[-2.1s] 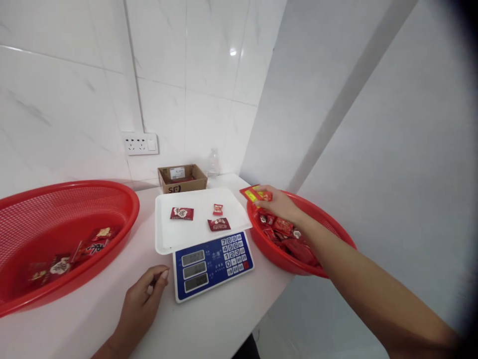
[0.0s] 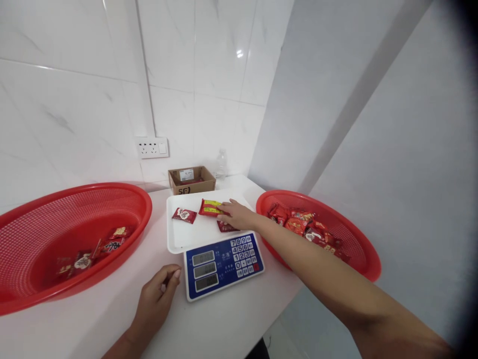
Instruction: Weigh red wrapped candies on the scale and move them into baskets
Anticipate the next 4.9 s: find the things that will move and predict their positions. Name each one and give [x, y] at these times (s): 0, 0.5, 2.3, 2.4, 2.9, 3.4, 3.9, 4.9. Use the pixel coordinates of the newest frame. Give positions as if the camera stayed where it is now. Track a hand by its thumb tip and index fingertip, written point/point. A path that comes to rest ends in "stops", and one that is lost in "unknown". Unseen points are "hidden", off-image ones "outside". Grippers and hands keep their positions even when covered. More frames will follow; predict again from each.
dark red packet with white label: [184, 215] [185, 215] [212, 228] stops
small red candy: hidden hidden hidden hidden hidden [275, 200] [241, 202] [227, 215]
left hand: [180, 274]/[181, 276] [180, 273]/[181, 276] [178, 274]/[176, 271] [179, 273]/[177, 271] [179, 273]/[178, 271] [180, 272]/[179, 273] [180, 272]/[180, 273] [174, 264]/[176, 266]
right hand: [216, 217]/[216, 207] [192, 225]/[191, 208] [278, 235]/[267, 227] [279, 231]/[266, 226] [271, 239]/[268, 239] [276, 202]/[273, 202] [243, 201]/[241, 197] [285, 254]/[284, 242]

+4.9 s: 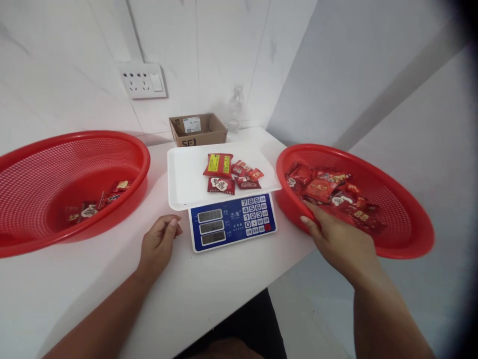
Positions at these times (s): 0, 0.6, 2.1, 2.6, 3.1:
red plastic basket: [69, 189] [69, 189] hidden outside hidden
red plastic basket: hidden hidden outside outside [94, 202]

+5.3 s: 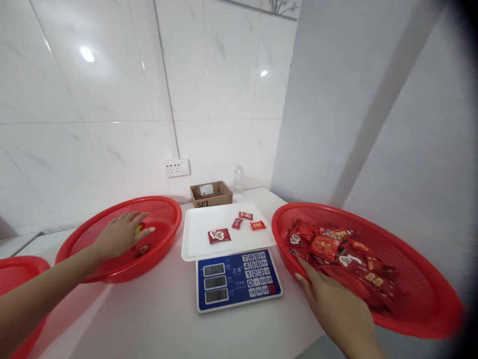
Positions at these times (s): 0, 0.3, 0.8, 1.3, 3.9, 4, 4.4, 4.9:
red and yellow snack packet: [139, 228] [132, 238] stops
small orange-red candy: [258, 225] [258, 225] [260, 224] [232, 209] hidden hidden hidden hidden
red plastic basket full of candies: [358, 265] [358, 264] [354, 262] [353, 261] [331, 256] stops
maroon candy with white picture: hidden hidden hidden hidden hidden hidden [255, 212] [205, 229]
left hand: [152, 227]/[149, 215] [213, 237]/[212, 218] [266, 228]/[260, 219] [234, 211]/[231, 211] [185, 271]/[187, 270] [185, 271]/[187, 270] [185, 270]/[188, 271] [182, 268]/[187, 269]

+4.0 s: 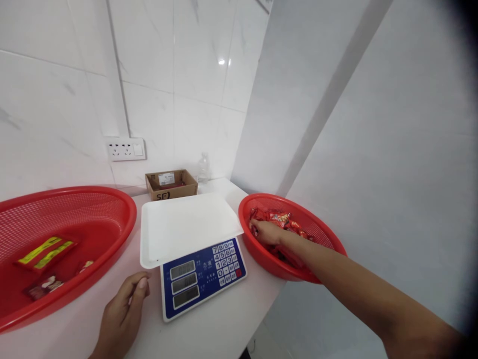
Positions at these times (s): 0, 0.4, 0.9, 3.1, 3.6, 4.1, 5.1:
maroon candy with white picture: hidden [242, 206] [184, 229] stops
red candy with black lettering: hidden hidden [217, 208] [202, 230] stops
small dark red candy: hidden hidden hidden hidden [255, 219] [228, 206] [219, 212]
right hand: [259, 236]/[252, 229] [249, 205]/[249, 200] [209, 213]/[212, 205] [256, 243]/[258, 250] [258, 227]/[255, 222] [222, 214]/[225, 211] [227, 209]/[222, 204]

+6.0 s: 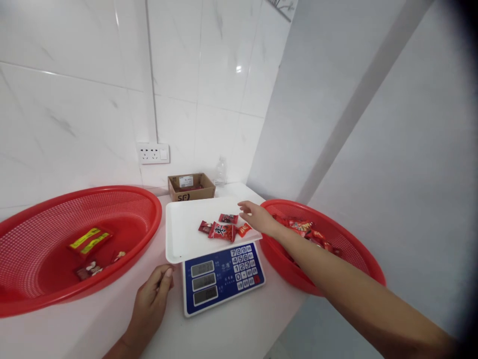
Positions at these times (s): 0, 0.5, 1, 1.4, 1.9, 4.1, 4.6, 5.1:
maroon candy with white picture: [205, 227] [205, 227] [205, 227] [205, 227] [201, 231] [218, 236] stops
red candy with black lettering: [222, 231] [226, 222] [236, 213] [230, 217] stops
right hand: [239, 215]/[236, 205] [227, 227]/[223, 219] [243, 214]/[239, 209] [242, 229]/[236, 220] [205, 250]/[200, 233] unknown

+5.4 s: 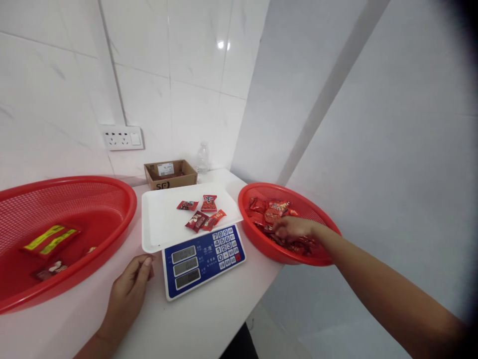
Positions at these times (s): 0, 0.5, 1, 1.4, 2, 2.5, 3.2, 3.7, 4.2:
maroon candy with white picture: [196, 221] [196, 221] [196, 221] [196, 221] [196, 221] [196, 221] [196, 221] [184, 229] [188, 228]
red candy with black lettering: [209, 203] [209, 203] [209, 203] [209, 203] [209, 203] [196, 204] stops
small dark red candy: [187, 205] [187, 205] [187, 205] [187, 205] [187, 205] [187, 205] [187, 205] [173, 206] [184, 214]
small orange-red candy: hidden hidden hidden [252, 204] [204, 205] stops

